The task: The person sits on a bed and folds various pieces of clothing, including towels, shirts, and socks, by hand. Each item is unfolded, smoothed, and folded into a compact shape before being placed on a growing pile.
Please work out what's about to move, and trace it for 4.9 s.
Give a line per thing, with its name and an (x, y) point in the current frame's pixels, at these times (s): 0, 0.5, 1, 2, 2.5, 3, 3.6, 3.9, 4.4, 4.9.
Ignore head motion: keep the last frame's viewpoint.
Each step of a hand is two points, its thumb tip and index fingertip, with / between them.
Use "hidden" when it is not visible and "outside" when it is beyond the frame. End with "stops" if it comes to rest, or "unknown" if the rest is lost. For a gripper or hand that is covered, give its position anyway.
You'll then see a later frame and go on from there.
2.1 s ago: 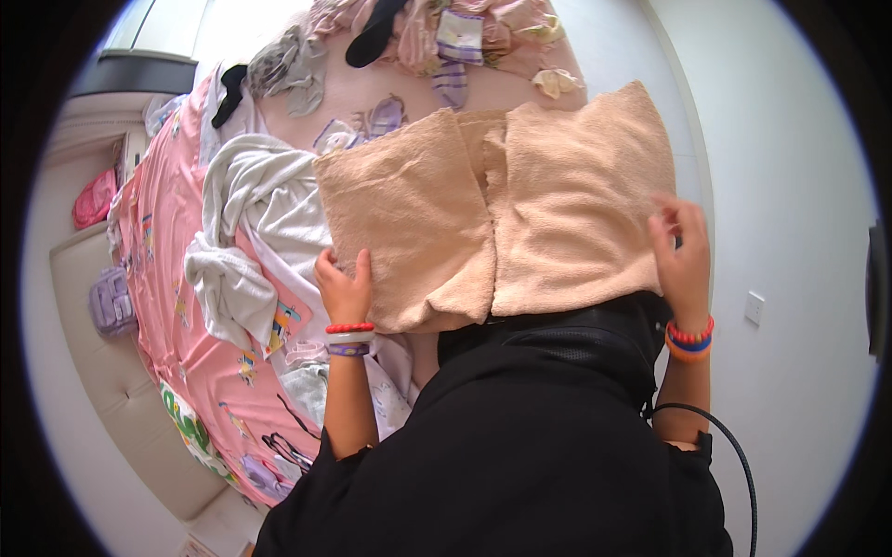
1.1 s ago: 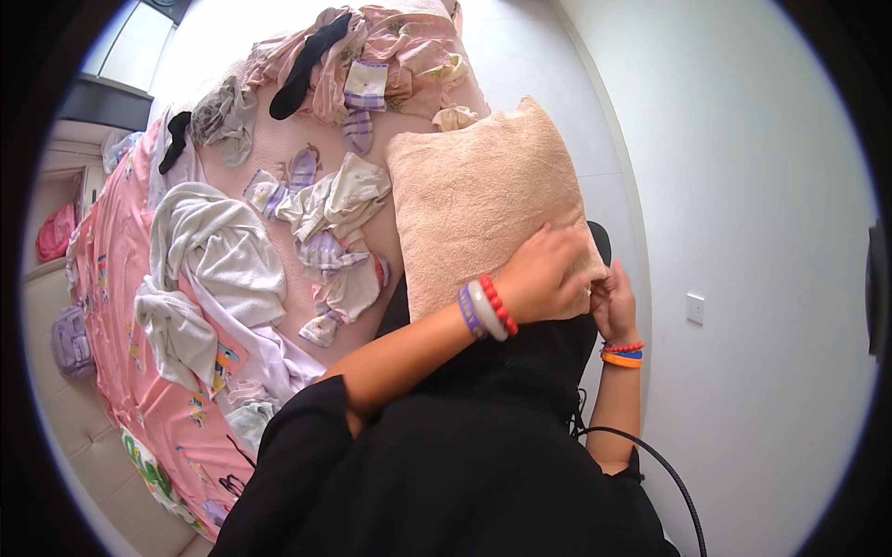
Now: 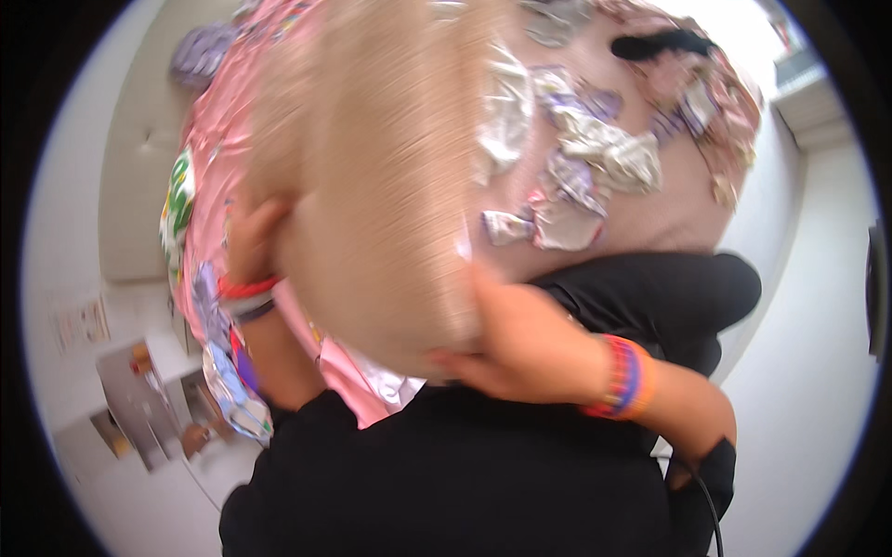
peach towel: (376, 181) (354, 263) (365, 237) (365, 237) (354, 268) (350, 260) (376, 126) (406, 102) stops
white patterned underwear: (613, 150) (613, 150) (622, 158) (709, 261) (661, 272) (663, 286) (670, 291) stops
left hand: (294, 205)/(294, 170) (371, 239)/(345, 232) (621, 167)/(618, 150) (641, 212)/(642, 193) (302, 244)/(283, 244) (308, 243)/(298, 222) (307, 84)/(293, 70) (371, 154)/(357, 133) (355, 247)/(349, 241) (347, 239)/(340, 227)
right hand: (453, 356)/(444, 273) (590, 306)/(586, 267) (717, 350)/(721, 327) (724, 265)/(729, 254) (677, 253)/(679, 246) (682, 270)/(681, 259) (690, 274)/(689, 262) stops

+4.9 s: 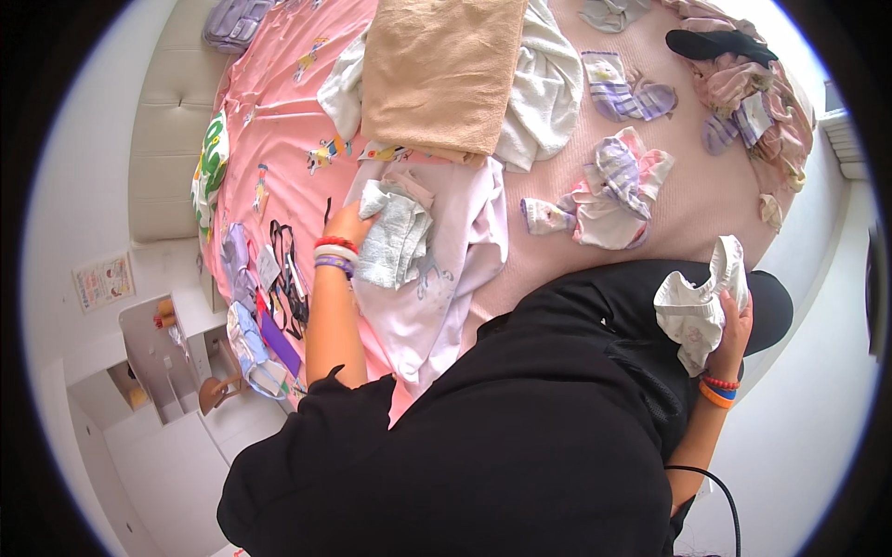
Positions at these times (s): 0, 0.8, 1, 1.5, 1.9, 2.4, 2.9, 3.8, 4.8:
white patterned underwear: (700, 304) (698, 302) (701, 304) (700, 302) (707, 300) (757, 301) (816, 277) (703, 311) (716, 310)
folded pale green cloths: (393, 234) (435, 75) (444, 71) stops
folded pale pink underwear: (408, 187) (408, 187) (408, 187) (399, 249) (378, 73) (412, 56) stops
left hand: (374, 216)/(368, 202) (458, 72)/(425, 43) (416, 75)/(394, 55) (398, 225)/(389, 214) (368, 55)/(356, 42) (697, 229)/(728, 197) (780, 219)/(783, 201) (636, 296)/(678, 297) (661, 268)/(679, 254)
right hand: (726, 291)/(726, 277) (726, 292)/(727, 278) (728, 293)/(729, 279) (727, 288)/(727, 274) (741, 297)/(745, 273) (794, 327)/(791, 271) (839, 340)/(848, 335) (692, 387)/(709, 368) (727, 371)/(723, 368)

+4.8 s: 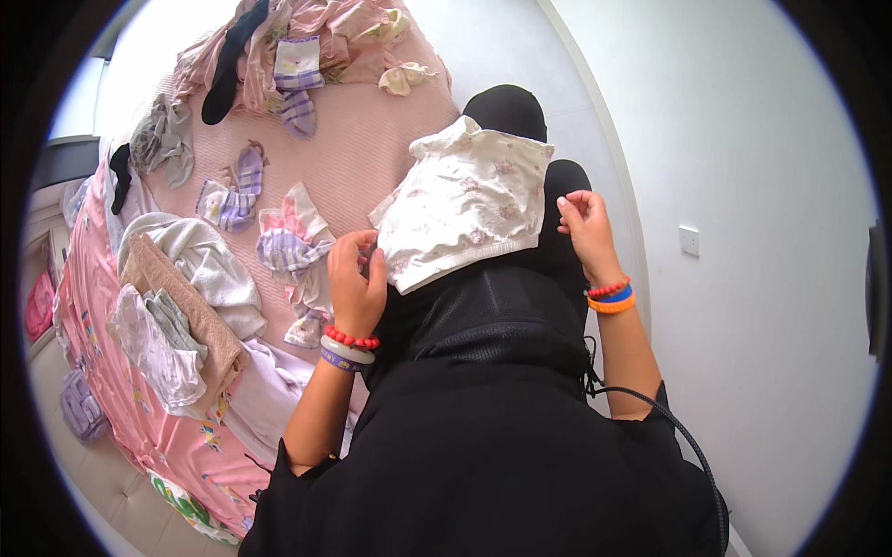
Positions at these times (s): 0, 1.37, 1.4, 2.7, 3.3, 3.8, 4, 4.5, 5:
white patterned underwear: (464, 202) (429, 201) (429, 201) (429, 210) (473, 171) (463, 204) (322, 257) (146, 366) (155, 327)
left hand: (385, 252)/(380, 226) (408, 205)/(399, 193) (412, 200)/(400, 189) (385, 230)/(366, 226) (528, 216)/(529, 192) (445, 185)/(424, 167) (321, 235)/(296, 214) (140, 368)/(123, 369) (166, 312)/(140, 310)
right hand: (551, 204)/(551, 201) (437, 247)/(443, 200) (437, 254)/(439, 208) (452, 229)/(438, 191) (542, 191)/(529, 190) (492, 229)/(486, 180) (435, 285)/(398, 230) (421, 261)/(394, 229) (453, 248)/(438, 230)

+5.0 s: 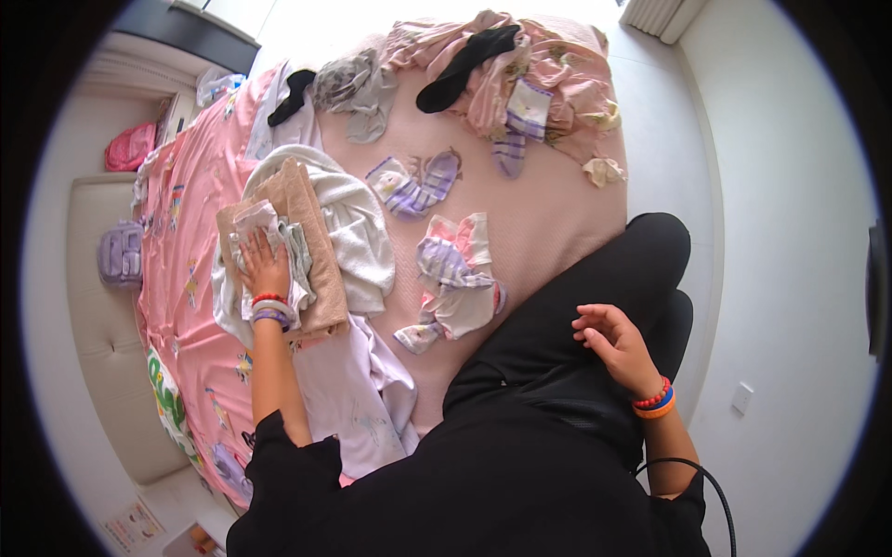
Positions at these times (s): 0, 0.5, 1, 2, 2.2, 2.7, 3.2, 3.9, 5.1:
white patterned underwear: (265, 251) (242, 264) stops
pink and white cartoon underwear: (460, 283) (460, 283) (460, 283) (460, 283) (460, 283) (460, 283) (468, 267) (595, 283) (612, 301)
purple striped sock: (521, 125) (521, 125) (521, 125) (343, 167) stops
purple striped sock: (447, 263) (447, 263) (447, 263) (447, 263) (447, 263) (384, 266) (392, 219) stops
pink floral garment: (516, 77) (516, 77) (508, 67) (526, 122) stops
black sock: (466, 65) (466, 65) (458, 48) (448, 92) stops
left hand: (277, 243)/(251, 225) (455, 94)/(451, 79) (455, 100)/(431, 79) (317, 157)/(304, 152) (452, 254)/(443, 224) (396, 268)/(384, 251) (442, 274)/(444, 261) (488, 235)/(538, 223) (566, 303)/(551, 292)
right hand: (586, 332)/(580, 312) (627, 364)/(623, 347) (638, 359)/(636, 346) (627, 355)/(624, 342) (623, 359)/(621, 344) (623, 353)/(619, 339) (617, 350)/(612, 334) (669, 273)/(644, 248) (606, 372)/(597, 366)

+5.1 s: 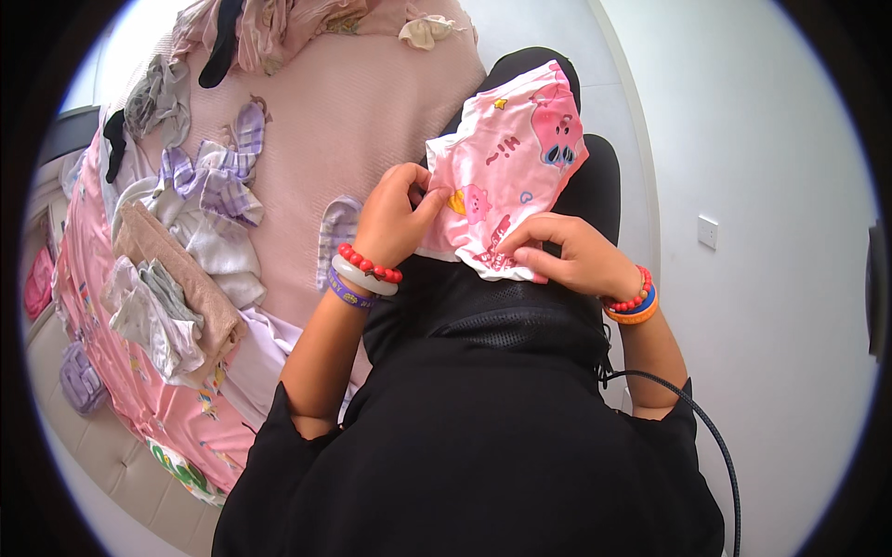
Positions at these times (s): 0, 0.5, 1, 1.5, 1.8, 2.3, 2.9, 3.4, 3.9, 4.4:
pink and white cartoon underwear: (505, 170) (497, 174) (490, 171) (483, 203) (498, 174) (507, 149) (375, 467) (360, 499) (112, 363) (145, 331)
left hand: (446, 192)/(426, 187) (427, 250)/(410, 232) (387, 252)/(381, 241) (362, 294)/(355, 287) (391, 187)/(390, 187) (453, 157)/(429, 140) (323, 447)/(362, 305) (427, 484)/(442, 351) (132, 352)/(102, 346) (163, 347)/(143, 368)
right hand: (525, 259)/(510, 255) (550, 255)/(532, 250) (532, 265)/(524, 236) (522, 303)/(532, 291) (569, 243)/(569, 236) (566, 165)/(568, 161) (646, 490)/(586, 471) outside/(526, 554) (442, 209)/(420, 185) (503, 182)/(485, 171)

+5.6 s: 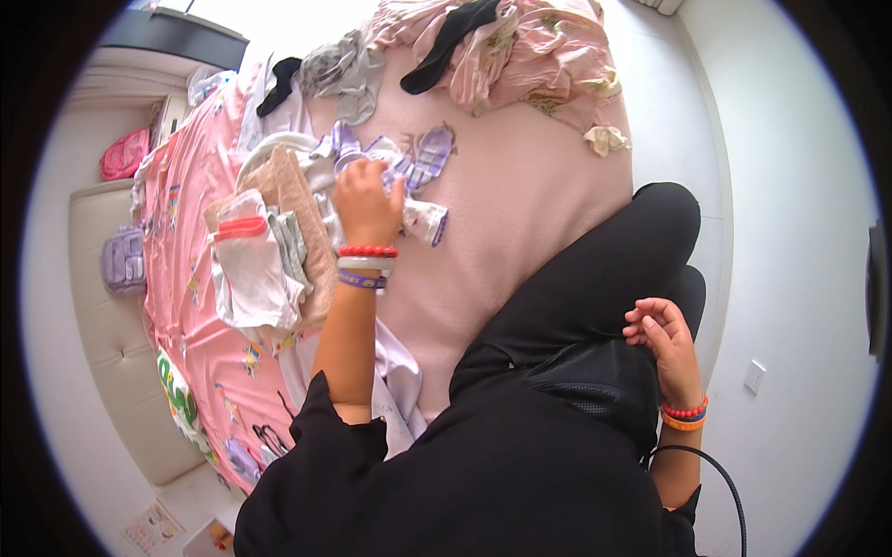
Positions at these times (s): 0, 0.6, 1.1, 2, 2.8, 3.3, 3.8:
purple striped sock: (407, 212) (405, 196) (503, 223) (623, 292) (613, 287) (651, 330) (615, 306)
left hand: (403, 175)/(389, 163) (411, 158)/(388, 158) (501, 276)/(496, 270) (593, 302)/(599, 282) (582, 299)/(585, 274) (634, 431)/(659, 427) (572, 289)/(553, 241)
right hand: (649, 317)/(638, 305) (678, 334)/(670, 323) (598, 243)/(546, 255) (611, 300)/(624, 267) (623, 282)/(638, 297) (691, 302)/(664, 294) (598, 360)/(612, 338)

